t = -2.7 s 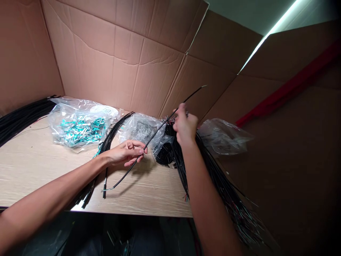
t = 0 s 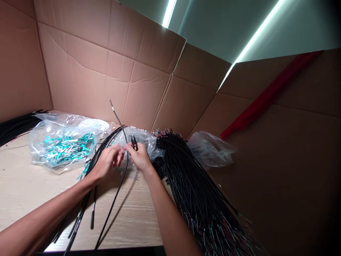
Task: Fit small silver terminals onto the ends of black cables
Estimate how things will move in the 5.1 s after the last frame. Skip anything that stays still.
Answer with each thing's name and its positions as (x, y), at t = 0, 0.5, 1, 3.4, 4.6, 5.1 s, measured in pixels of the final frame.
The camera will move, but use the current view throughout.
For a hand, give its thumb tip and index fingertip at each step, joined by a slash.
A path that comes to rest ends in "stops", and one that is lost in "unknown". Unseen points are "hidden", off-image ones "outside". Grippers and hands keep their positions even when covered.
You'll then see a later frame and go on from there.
black cable with stripped ends: (125, 174) (110, 199) (93, 204) (80, 208) (83, 207) (84, 207)
small black snips: (134, 144) (141, 147) (147, 147) (142, 148) (145, 147) (141, 147)
left hand: (122, 148)/(123, 157) (126, 147)/(124, 154) (131, 158)/(128, 166) (125, 160)/(125, 160) (128, 155)/(128, 159) (130, 153)/(130, 154)
right hand: (125, 144)/(125, 149) (132, 143)/(128, 148) (142, 138)/(137, 144) (132, 145)/(136, 141) (137, 142)/(137, 150) (134, 149)/(134, 150)

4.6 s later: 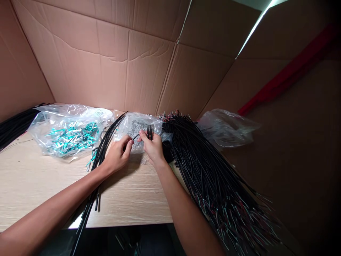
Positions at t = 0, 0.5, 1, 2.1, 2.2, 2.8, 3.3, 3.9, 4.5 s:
black cable with stripped ends: (94, 193) (94, 193) (97, 193) (93, 202) (92, 203) (94, 205) (90, 204) (114, 189) (104, 195)
small black snips: (150, 133) (146, 133) hidden (141, 141) (139, 141) (142, 139) (143, 139) (143, 139) (142, 143)
left hand: (133, 142)/(134, 146) (135, 139)/(135, 141) (131, 141)/(135, 141) (128, 142)/(130, 143) (128, 141)/(130, 143) (128, 142)/(129, 144) (129, 139)/(131, 144) (130, 135)/(130, 142) (131, 141)/(130, 149)
right hand: (141, 128)/(142, 136) (139, 136)/(138, 136) unknown

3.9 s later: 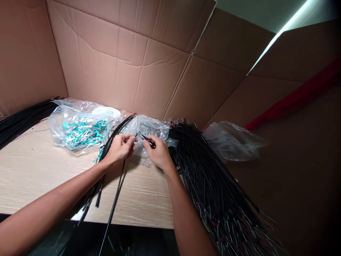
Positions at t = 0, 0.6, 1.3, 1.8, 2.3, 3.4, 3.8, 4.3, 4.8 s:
black cable with stripped ends: (118, 188) (108, 192) (103, 192) (103, 193) (104, 194) (106, 191) (107, 191) (108, 192) (104, 194)
small black snips: (150, 142) (149, 146) (150, 143) (157, 141) (153, 136) (153, 141) (150, 140) (154, 137) (152, 140)
left hand: (139, 136)/(137, 143) (139, 143)/(136, 150) (134, 145)/(133, 149) (134, 142)/(135, 145) (137, 145)/(137, 149) (138, 144)/(136, 148) (138, 144)/(136, 147) (139, 145)/(138, 147) (139, 145)/(136, 150)
right hand: (144, 140)/(143, 140) (140, 143)/(139, 149) (143, 141)/(141, 144) (150, 135)/(147, 142) (145, 136)/(150, 143) (145, 135)/(143, 141) (145, 136)/(145, 143) (146, 135)/(146, 139) (146, 136)/(147, 144)

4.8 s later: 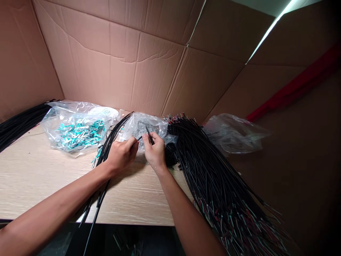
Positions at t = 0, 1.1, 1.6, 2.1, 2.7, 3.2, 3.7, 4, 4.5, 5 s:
black cable with stripped ends: (103, 194) (101, 196) (100, 197) (100, 196) (126, 191) (125, 193) (124, 193) (125, 192) (127, 188) (125, 189)
left hand: (137, 142)/(134, 148) (137, 143)/(135, 147) (137, 143)/(135, 147) (137, 144)/(135, 148) (136, 142)/(134, 147) (136, 143)/(134, 147) (136, 143)/(134, 147) (137, 142)/(135, 148) (136, 132)/(136, 140) (140, 137)/(137, 146)

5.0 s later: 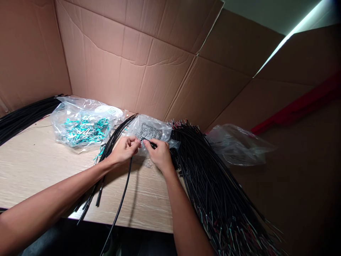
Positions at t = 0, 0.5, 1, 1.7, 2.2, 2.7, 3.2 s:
black cable with stripped ends: (125, 190) (126, 190) (127, 190) (120, 191) (128, 189) (116, 187) (118, 189)

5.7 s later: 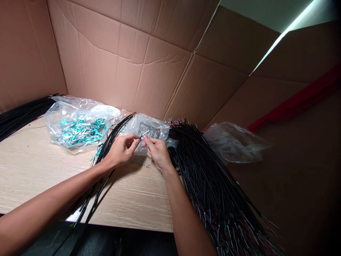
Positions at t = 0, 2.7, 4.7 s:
black cable with stripped ends: (100, 191) (105, 195) (97, 198)
small black snips: (150, 141) (143, 122) hidden
right hand: (144, 136)/(143, 147) (136, 121)/(134, 124) unknown

